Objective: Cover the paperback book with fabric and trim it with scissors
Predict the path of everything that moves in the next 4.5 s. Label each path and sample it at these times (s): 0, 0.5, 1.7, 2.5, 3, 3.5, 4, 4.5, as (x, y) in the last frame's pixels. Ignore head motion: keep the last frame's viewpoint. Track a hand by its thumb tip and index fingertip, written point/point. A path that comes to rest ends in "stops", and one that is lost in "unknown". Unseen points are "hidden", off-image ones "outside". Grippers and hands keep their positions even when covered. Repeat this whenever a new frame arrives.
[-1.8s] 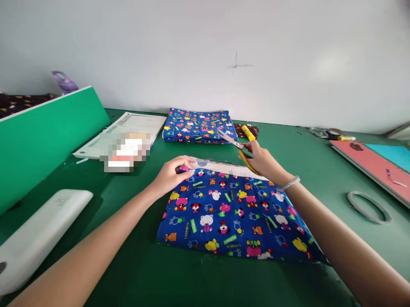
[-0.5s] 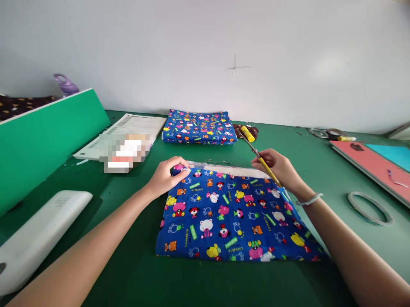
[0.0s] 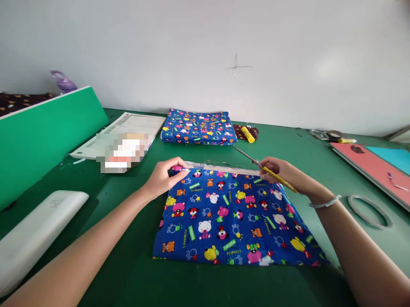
scissors with red and yellow handles: (259, 165) (258, 166) (268, 152) (221, 173) stops
right hand: (258, 177)/(259, 171) (258, 177)/(259, 170) (258, 169)/(262, 152) (223, 185)/(224, 170) (221, 188)/(225, 172) stops

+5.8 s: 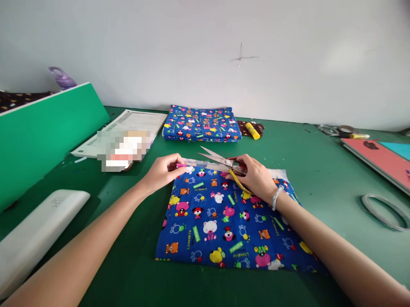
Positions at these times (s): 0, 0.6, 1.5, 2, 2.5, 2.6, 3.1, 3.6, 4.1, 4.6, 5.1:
scissors with red and yellow handles: (228, 163) (230, 161) (229, 164) (222, 172) (220, 172) (220, 172) (220, 174) (219, 173) (219, 174) (219, 174) (227, 166)
left hand: (190, 169)/(181, 171) (185, 168)/(179, 170) (191, 169)/(184, 169) (196, 174)/(187, 172) (197, 173)/(182, 168) (195, 172)/(181, 166) (194, 173)/(180, 165) (194, 172)/(179, 164) (194, 172)/(180, 164) (196, 171)/(180, 165) (197, 170)/(183, 163)
right hand: (227, 174)/(235, 163) (232, 169)/(238, 161) (227, 175)/(234, 163) (224, 184)/(228, 169) (222, 186)/(225, 170) (221, 187)/(225, 171) (221, 187)/(225, 171) (221, 185)/(225, 171) (221, 186)/(226, 172) (222, 185)/(227, 172) (223, 179)/(233, 167)

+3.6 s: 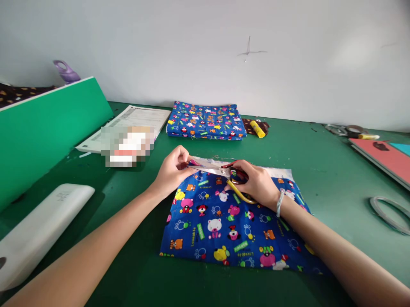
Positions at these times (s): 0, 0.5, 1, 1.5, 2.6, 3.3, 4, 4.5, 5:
scissors with red and yellow handles: (224, 171) (223, 172) (223, 172) (232, 164) (232, 159) (225, 168) (225, 173) stops
left hand: (198, 169)/(183, 161) (198, 170)/(184, 161) (200, 169)/(184, 162) (201, 168)/(187, 160) (198, 166)/(197, 167) (199, 174)/(189, 172) stops
right hand: (225, 184)/(229, 169) (225, 184)/(230, 170) (226, 183)/(231, 170) (228, 177)/(237, 166) (229, 172)/(235, 159) (228, 181)/(231, 166) (229, 182)/(229, 169) stops

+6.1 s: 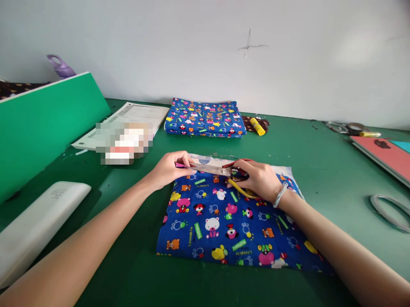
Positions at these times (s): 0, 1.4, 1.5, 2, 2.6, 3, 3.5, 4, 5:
scissors with red and yellow handles: (225, 171) (225, 166) (225, 167) (229, 161) stops
left hand: (197, 172)/(185, 169) (205, 172)/(208, 164) (209, 172)/(210, 168) (180, 145)/(182, 150) (193, 163)/(182, 168) (192, 171)/(181, 168) (192, 168)/(179, 167) (192, 168)/(179, 167) (192, 168)/(176, 168)
right hand: (229, 182)/(231, 169) (230, 174)/(233, 160) (229, 175)/(233, 162) (233, 170)/(236, 156) (233, 168)/(238, 156) (231, 169)/(237, 157) (230, 169)/(235, 156) stops

